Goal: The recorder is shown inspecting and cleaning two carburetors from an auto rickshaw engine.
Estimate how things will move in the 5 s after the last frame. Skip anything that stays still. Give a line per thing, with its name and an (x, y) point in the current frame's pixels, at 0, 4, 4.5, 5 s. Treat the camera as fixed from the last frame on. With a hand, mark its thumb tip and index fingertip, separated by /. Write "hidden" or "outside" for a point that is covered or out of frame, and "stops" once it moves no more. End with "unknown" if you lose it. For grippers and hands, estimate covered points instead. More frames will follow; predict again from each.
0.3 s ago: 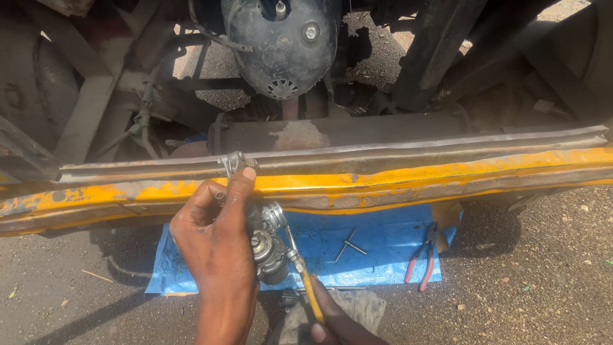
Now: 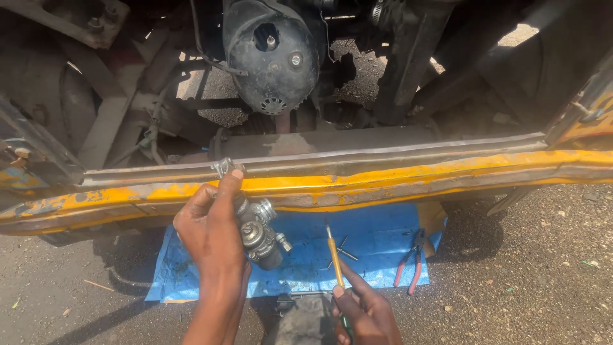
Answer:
silver metal carburetor: (256, 228) (239, 227) (239, 225) (238, 235)
screwdriver with green handle and yellow shaft: (339, 278) (292, 273) (317, 279) (339, 284)
left hand: (233, 175)/(237, 195) (228, 180)/(221, 211) (230, 174)/(223, 203) (225, 177)/(214, 204)
right hand: (335, 291)/(343, 264) (304, 303)/(298, 267) unknown

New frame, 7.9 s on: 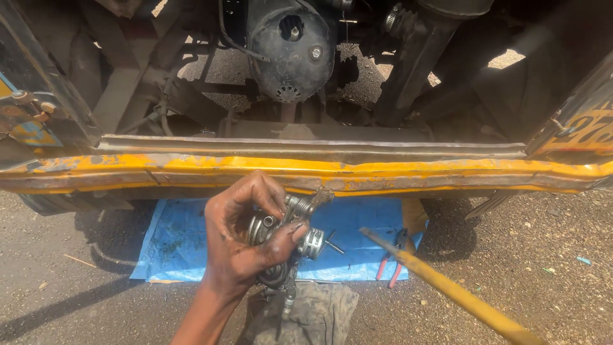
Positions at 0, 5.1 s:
silver metal carburetor: (285, 240) (264, 220)
left hand: (293, 237)/(273, 223) (281, 224)/(261, 212)

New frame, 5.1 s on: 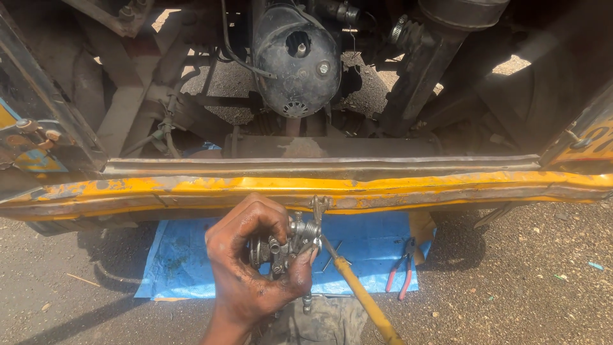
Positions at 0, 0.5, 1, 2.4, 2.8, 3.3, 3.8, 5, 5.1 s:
silver metal carburetor: (285, 251) (306, 264) (273, 252) (315, 307) (314, 316) (320, 316) (324, 317) (322, 322) (313, 320)
screwdriver with green handle and yellow shaft: hidden hidden (408, 333) (496, 279) (430, 328) (391, 334) (400, 300) (371, 280) (369, 270)
left hand: (304, 255)/(281, 242) (326, 278)/(295, 255) (284, 282)/(257, 254) outside/(290, 307) (337, 344)/(292, 311) (336, 335)/(307, 303) (338, 343)/(301, 313) outside/(300, 317) outside/(293, 310)

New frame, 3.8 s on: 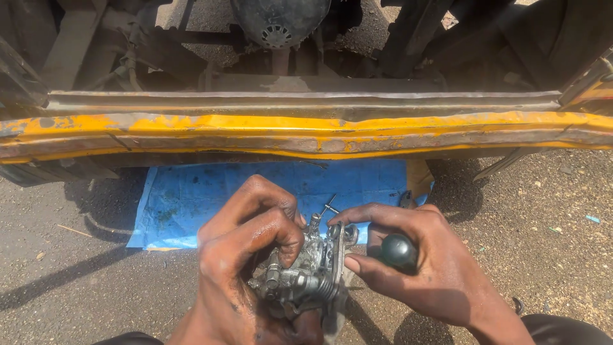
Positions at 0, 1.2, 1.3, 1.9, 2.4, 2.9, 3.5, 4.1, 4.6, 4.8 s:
silver metal carburetor: (308, 266) (307, 272) (297, 270) (279, 259) (259, 244) (274, 260) (269, 270) (256, 252) (231, 248) (230, 248)
screwdriver with green handle and yellow shaft: (395, 251) (364, 230) (363, 220) (351, 270) (418, 261) (471, 263) (429, 273) (384, 240) (346, 274) (353, 267)
left hand: (323, 294)/(283, 262) (312, 309)/(283, 266) (304, 302)/(275, 259) (296, 286)/(262, 246) (274, 247)/(257, 228) (293, 282)/(257, 256) (248, 220)/(278, 227) (222, 214)/(275, 217) (211, 211)/(244, 208) (209, 218)/(257, 216)
right hand: (356, 267)/(343, 231) (348, 251)/(332, 248) (356, 236)/(337, 214) (317, 282)/(321, 249) (426, 280)/(414, 289) (572, 240)/(582, 286) (539, 297)/(549, 310) (519, 247)/(496, 265) (381, 286)/(362, 254) (383, 289)/(364, 257)

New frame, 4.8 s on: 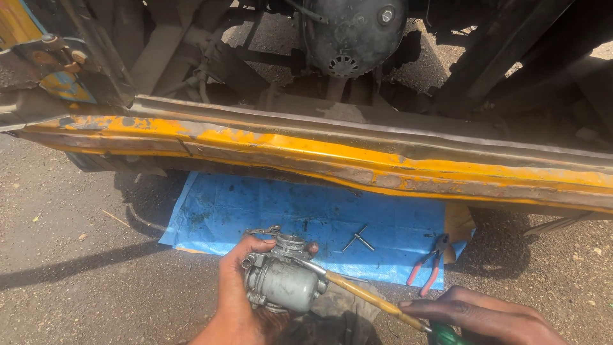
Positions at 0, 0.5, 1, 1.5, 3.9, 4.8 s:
silver metal carburetor: (282, 275) (285, 289) (255, 253) (267, 272) outside (344, 316)
screwdriver with green handle and yellow shaft: (402, 316) (403, 320) (330, 300) (350, 305) outside (421, 331)
left hand: (266, 242)/(309, 246) (269, 244)/(309, 254) (246, 224)/(274, 224) (271, 234)/(295, 243) outside/(332, 331) (342, 341)/(329, 292)
right hand: outside/(416, 307) outside/(412, 311) outside/(341, 307) (385, 342)/(373, 295) outside (440, 331)/(445, 319)

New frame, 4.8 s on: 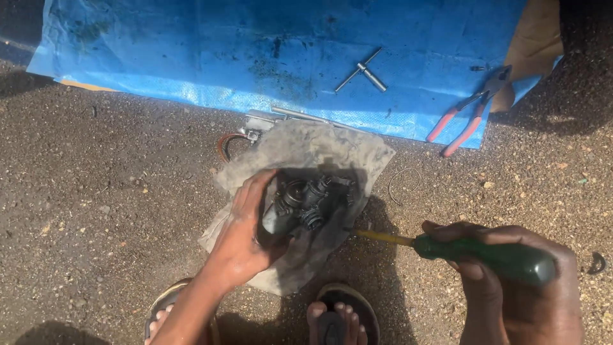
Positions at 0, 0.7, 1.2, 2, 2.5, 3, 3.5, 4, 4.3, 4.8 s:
silver metal carburetor: (299, 205) (326, 205) stops
screwdriver with green handle and yellow shaft: (426, 246) (364, 162) (342, 146) (339, 156) (341, 158) (345, 184) (339, 172) (311, 155) (301, 161) (298, 168)
red-handled pliers: (476, 107) (476, 107) (474, 86) (479, 123) (452, 162) (472, 171) (496, 182) (475, 203) (462, 203) (443, 189)
left hand: (291, 240)/(273, 169) (357, 188)/(370, 172) (343, 165)/(354, 160) (339, 184)/(351, 177) (344, 181)/(353, 182) (344, 206)/(348, 207) (340, 188)/(347, 187) (322, 172)/(326, 162) (316, 176)/(321, 168) (313, 182)/(320, 172)
right hand: (469, 250)/(486, 230) (373, 144)/(391, 117) (436, 117)/(445, 117) (465, 147)/(495, 132) (464, 223)/(486, 165) (570, 235)/(554, 184) (532, 270)/(523, 165) (504, 289)/(498, 193) (496, 289)/(489, 193) (481, 267)/(472, 185)

